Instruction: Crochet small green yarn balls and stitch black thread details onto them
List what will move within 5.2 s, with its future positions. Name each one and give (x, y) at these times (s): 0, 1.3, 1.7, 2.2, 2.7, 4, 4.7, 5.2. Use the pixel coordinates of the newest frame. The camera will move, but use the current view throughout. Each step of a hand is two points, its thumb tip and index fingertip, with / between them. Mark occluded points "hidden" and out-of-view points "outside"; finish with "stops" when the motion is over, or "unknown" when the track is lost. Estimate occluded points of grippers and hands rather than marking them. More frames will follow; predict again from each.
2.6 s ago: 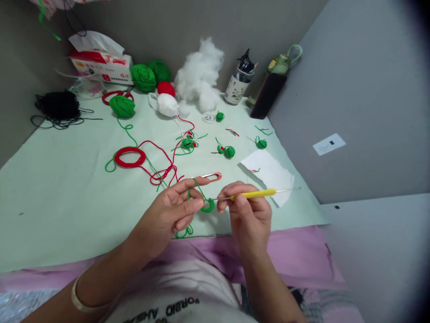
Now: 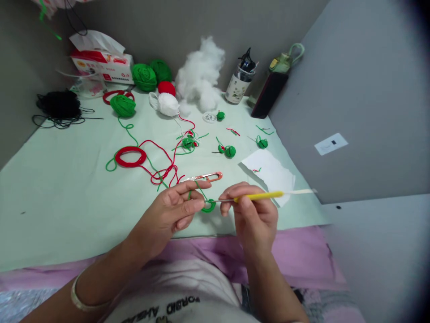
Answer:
yellow-handled crochet hook: (259, 196) hidden (251, 214) (258, 204) (243, 197) (248, 192) (240, 201) (236, 197)

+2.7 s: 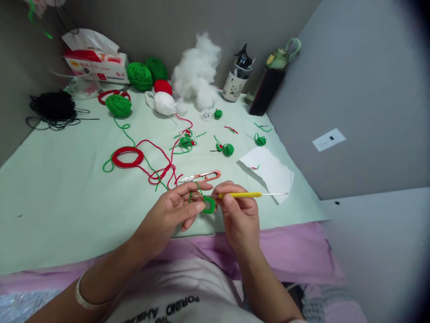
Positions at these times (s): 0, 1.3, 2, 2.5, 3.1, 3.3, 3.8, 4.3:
yellow-handled crochet hook: (241, 195) (245, 190) (238, 199) (233, 195) (232, 211) (236, 203) (236, 190) (239, 192)
left hand: (209, 201)/(212, 188) (205, 198)/(211, 182) (205, 198)/(210, 184) (206, 201)/(207, 178) (203, 196)/(200, 175) (206, 196)/(208, 180) (208, 204)/(212, 182) (208, 200)/(205, 180)
right hand: (224, 195)/(217, 194) (231, 190)/(224, 193) (208, 200)/(210, 197) (205, 198)/(204, 198) (205, 201)/(206, 201) (207, 200)/(209, 199) (206, 199)/(208, 199) (207, 195)/(212, 195)

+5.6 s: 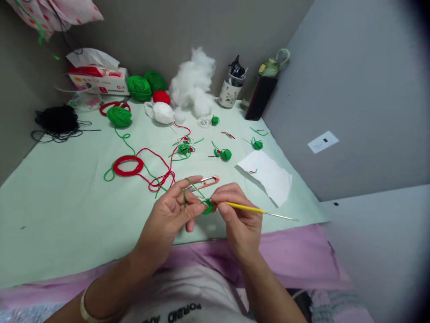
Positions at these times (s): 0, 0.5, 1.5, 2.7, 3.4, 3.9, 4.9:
yellow-handled crochet hook: (243, 207) (253, 200) (251, 196) (257, 202) (221, 250) (218, 241) (231, 250)
small green crochet ring: (208, 207) (204, 207) (204, 205) (196, 202) (202, 205) (203, 204) (204, 209)
left hand: (206, 202)/(201, 179) (204, 200)/(203, 180) (205, 197)/(208, 182) (200, 196)/(206, 185) (206, 201)/(210, 187) (207, 202)/(210, 184) (207, 202)/(212, 187)
right hand: (218, 202)/(211, 199) (231, 201)/(219, 201) (233, 194)/(223, 195) (232, 200)/(221, 198) (210, 221)/(198, 215) (205, 215)/(196, 206) (211, 218)/(201, 215)

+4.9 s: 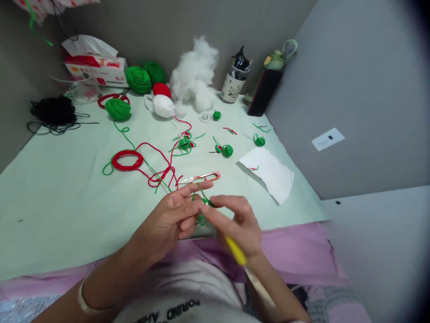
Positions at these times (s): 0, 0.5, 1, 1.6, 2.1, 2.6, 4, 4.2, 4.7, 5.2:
yellow-handled crochet hook: (233, 247) (256, 199) (227, 241) (250, 189) (263, 207) (257, 209) (233, 242) (260, 192) (249, 202) (250, 207)
right hand: (212, 215)/(202, 211) (239, 197)/(228, 198) (210, 212)/(199, 205) (235, 193)/(224, 196) (229, 203)/(218, 201) (227, 202)/(218, 197) (212, 213)/(203, 206) (243, 192)/(232, 194) (229, 200)/(220, 200) (228, 201)/(219, 201)

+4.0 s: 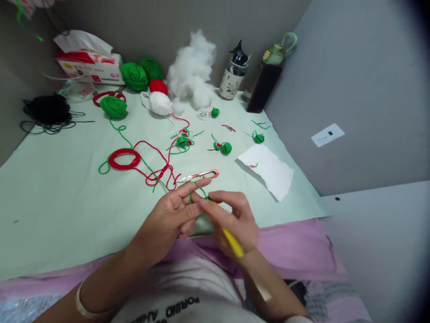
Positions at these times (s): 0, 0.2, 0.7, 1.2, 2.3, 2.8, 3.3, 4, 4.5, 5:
yellow-handled crochet hook: (232, 240) (258, 190) (248, 200) (249, 205) (258, 206) (257, 229) (249, 239) (239, 233) (242, 230) (234, 205)
small green crochet ring: (206, 201) (202, 206) (203, 203) (205, 205) (205, 203) (202, 198) (198, 195) (195, 193) (195, 194) (198, 195)
left hand: (207, 201)/(213, 178) (204, 198)/(211, 185) (206, 200)/(210, 183) (208, 201)/(208, 185) (206, 202)/(205, 185) (204, 199)/(203, 186) (201, 196)/(201, 186) (195, 194)/(196, 178) (192, 194)/(194, 178) (197, 196)/(198, 181)
right hand: (211, 212)/(201, 204) (241, 190)/(231, 192) (228, 198)/(218, 198) (226, 200)/(217, 200) (234, 204)/(221, 205) (225, 216)/(212, 210) (215, 218)/(205, 210) (213, 215)/(205, 205) (218, 214)/(207, 207) (216, 199)/(207, 198)

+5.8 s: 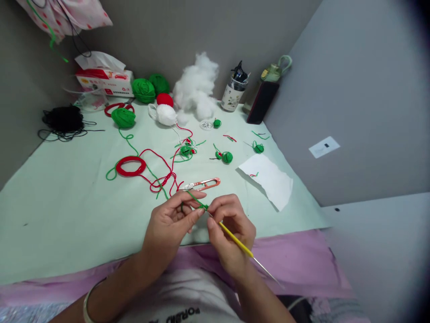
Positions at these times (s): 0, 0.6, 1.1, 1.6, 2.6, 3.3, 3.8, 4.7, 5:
yellow-handled crochet hook: (235, 240) (230, 232) (245, 228) (246, 216) (238, 231) (249, 203) (217, 189) (178, 195) (178, 198)
small green crochet ring: (204, 207) (199, 200) (200, 206) (204, 210) (204, 206) (196, 201) (189, 182) (181, 176) (182, 178)
orange utility knife: (202, 185) (202, 185) (202, 185) (202, 185) (202, 185) (202, 185) (198, 191) (193, 168) (192, 169)
left hand: (205, 209)/(204, 196) (199, 200)/(197, 187) (205, 204)/(207, 186) (210, 208)/(211, 188) (208, 203)/(209, 186) (203, 198)/(205, 185) (191, 172)/(187, 173) (189, 166)/(192, 152) (189, 168)/(194, 155)
right hand: (209, 216)/(213, 224) (206, 215)/(208, 215) (220, 216)/(209, 208) (219, 210)/(209, 208) (211, 213)/(202, 205) (226, 199)/(218, 198) (201, 187)/(193, 173) (189, 167)/(191, 163) (187, 167)/(189, 166)

